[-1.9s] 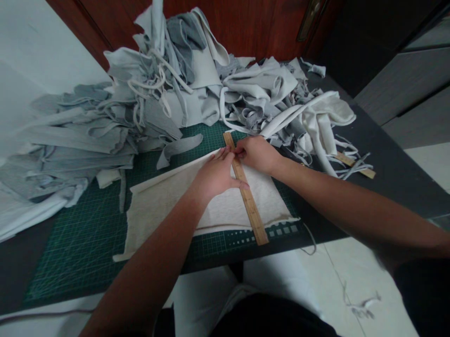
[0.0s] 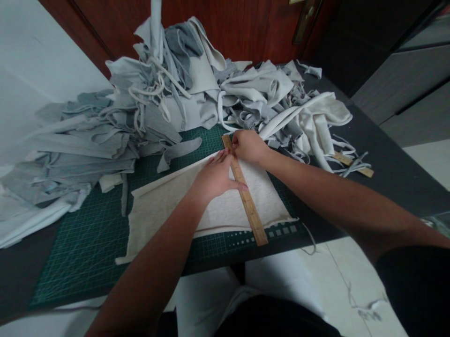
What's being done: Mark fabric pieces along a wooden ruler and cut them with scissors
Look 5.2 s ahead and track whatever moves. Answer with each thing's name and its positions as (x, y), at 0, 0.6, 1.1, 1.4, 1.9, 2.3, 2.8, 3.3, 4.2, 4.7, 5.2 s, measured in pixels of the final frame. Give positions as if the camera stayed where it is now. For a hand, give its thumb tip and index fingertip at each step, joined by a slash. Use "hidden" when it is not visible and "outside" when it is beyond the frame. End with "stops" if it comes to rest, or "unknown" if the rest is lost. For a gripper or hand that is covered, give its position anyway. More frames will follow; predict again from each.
small tailor's chalk: hidden hidden hidden hidden hidden hidden hidden hidden (249, 187) (255, 181) (248, 152)
right hand: (235, 147)/(233, 146) (239, 158)/(238, 162) (237, 164)/(240, 168) (243, 174)/(244, 174) (244, 167)/(243, 168) (243, 171)/(243, 171) (245, 175)/(243, 173) (243, 185)/(247, 181) (251, 189)/(250, 191) (252, 186)/(254, 185) (250, 157)/(248, 159)

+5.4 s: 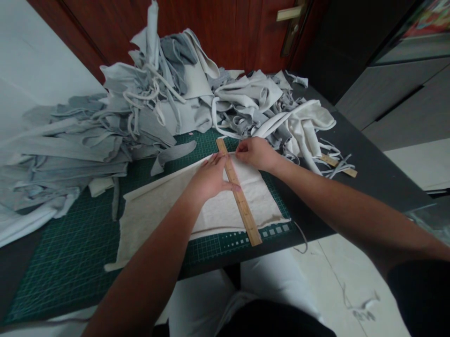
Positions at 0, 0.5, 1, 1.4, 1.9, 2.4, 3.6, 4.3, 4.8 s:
black scissors: (293, 170) (293, 170) (293, 170) (293, 170) (293, 170) (293, 170) (293, 170) (295, 169) (308, 181)
right hand: (239, 154)/(237, 156) (233, 147)/(231, 147) (234, 144)/(231, 143) (230, 144)/(229, 143) (228, 139)/(227, 141) (235, 173)/(225, 161) (327, 225)/(322, 210) (307, 197)/(316, 189) (331, 220)/(339, 222)

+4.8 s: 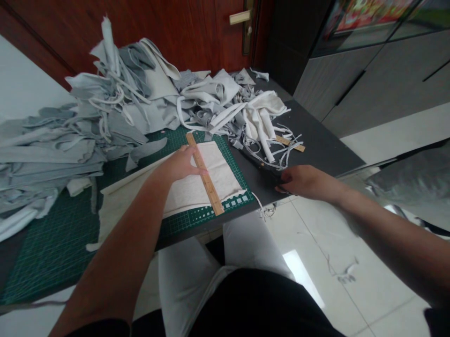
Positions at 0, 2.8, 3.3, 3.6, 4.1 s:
black scissors: (259, 160) (264, 160) (248, 227) (242, 222) (240, 222)
right hand: (278, 188)/(285, 190) (267, 192)/(264, 183) (276, 289)/(266, 270) (270, 276)/(262, 263) (271, 273)/(265, 261)

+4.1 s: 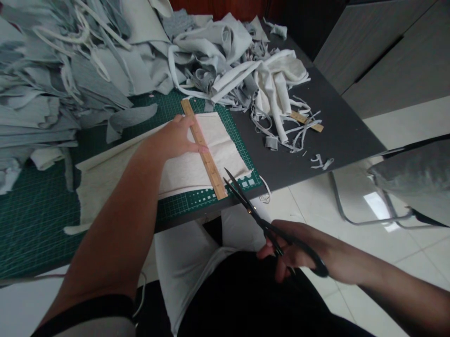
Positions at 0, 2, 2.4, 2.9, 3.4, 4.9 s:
black scissors: (252, 212) (255, 214) (245, 209) (239, 210) (236, 208) (242, 207)
right hand: (285, 269)/(275, 253) (282, 252)/(276, 261) (257, 247)/(262, 252) (238, 250)/(252, 253) (236, 246)/(250, 247) (249, 248)/(260, 249)

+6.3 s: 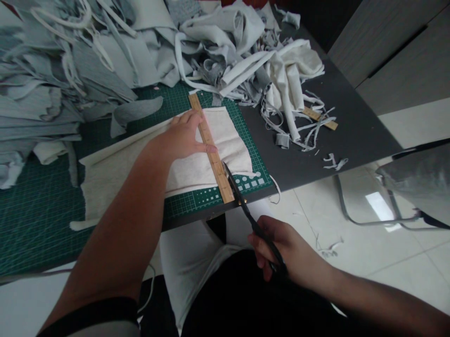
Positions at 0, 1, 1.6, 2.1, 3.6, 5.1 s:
black scissors: (243, 203) (235, 188) (233, 187) (233, 182) (229, 173) (225, 161)
right hand: (241, 239)/(257, 243) (237, 229)/(249, 228) (240, 233)/(245, 230) (247, 231)/(249, 226) (236, 217)/(245, 213) (223, 194)/(237, 195)

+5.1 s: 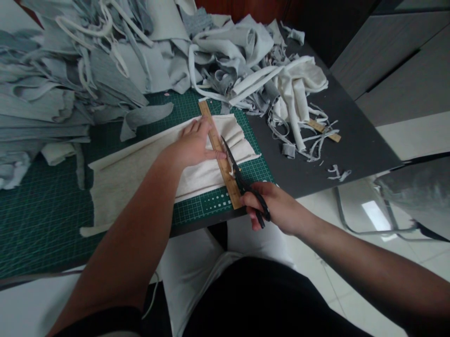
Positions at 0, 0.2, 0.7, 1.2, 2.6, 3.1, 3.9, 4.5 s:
wooden ruler: (220, 154) (221, 156) (221, 154) (221, 155) (175, 151) (168, 143) stops
black scissors: (236, 169) (236, 168) (235, 164) (235, 161) (235, 159) (232, 157) stops
left hand: (224, 156)/(214, 124) (224, 156)/(215, 126) (224, 157)/(215, 128) (224, 158)/(216, 128) (184, 139)/(186, 127) (229, 186)/(233, 173) (236, 187)/(242, 182) (236, 187)/(241, 184)
right hand: (234, 202)/(248, 204) (243, 200)/(254, 202) (237, 194)/(245, 197) (237, 189)/(247, 193) (244, 192)/(250, 189) (238, 189)/(244, 189) (242, 188)/(250, 188) (238, 184)/(246, 185)

